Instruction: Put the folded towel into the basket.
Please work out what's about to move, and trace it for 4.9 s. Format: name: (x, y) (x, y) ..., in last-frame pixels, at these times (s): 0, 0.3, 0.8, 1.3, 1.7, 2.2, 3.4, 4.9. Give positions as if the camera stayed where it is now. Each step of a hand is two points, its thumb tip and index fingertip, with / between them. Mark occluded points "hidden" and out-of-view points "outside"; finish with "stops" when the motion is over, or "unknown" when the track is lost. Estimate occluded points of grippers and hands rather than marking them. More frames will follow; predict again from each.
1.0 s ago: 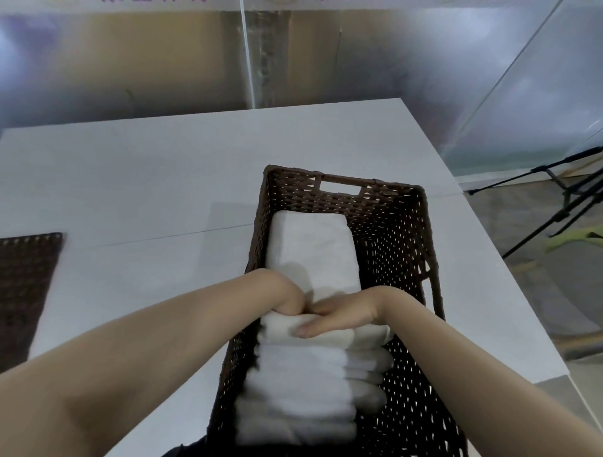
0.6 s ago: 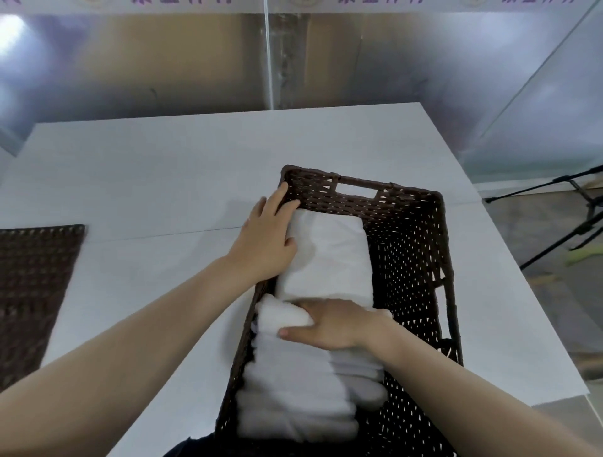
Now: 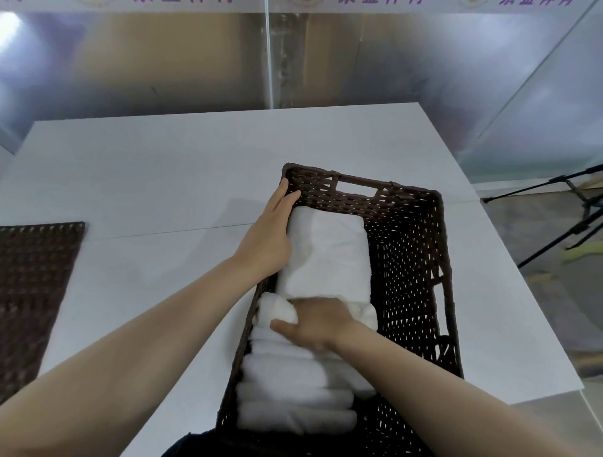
folded cream towel: (317, 313) (318, 311) (316, 306) (270, 279) (258, 280) (258, 280) hidden hidden
brown woven basket: (351, 309) (347, 308) (346, 300) (303, 271) (301, 252) stops
brown woven basket lid: (28, 302) (28, 302) (28, 302) (28, 302) (28, 302) (28, 302) outside (290, 321)
left hand: (274, 232)/(295, 188) (268, 229)/(285, 189) (261, 226)/(275, 187) (212, 208)/(220, 171) (212, 196)/(206, 173) (24, 292)/(20, 270) outside (187, 374)/(189, 366)
right hand: (270, 321)/(281, 306) (277, 326)/(282, 285) (243, 351)/(265, 301) (272, 301)/(295, 255) (260, 222)/(279, 202) (40, 290)/(49, 254) (55, 284)/(38, 277) (382, 321)/(383, 298)

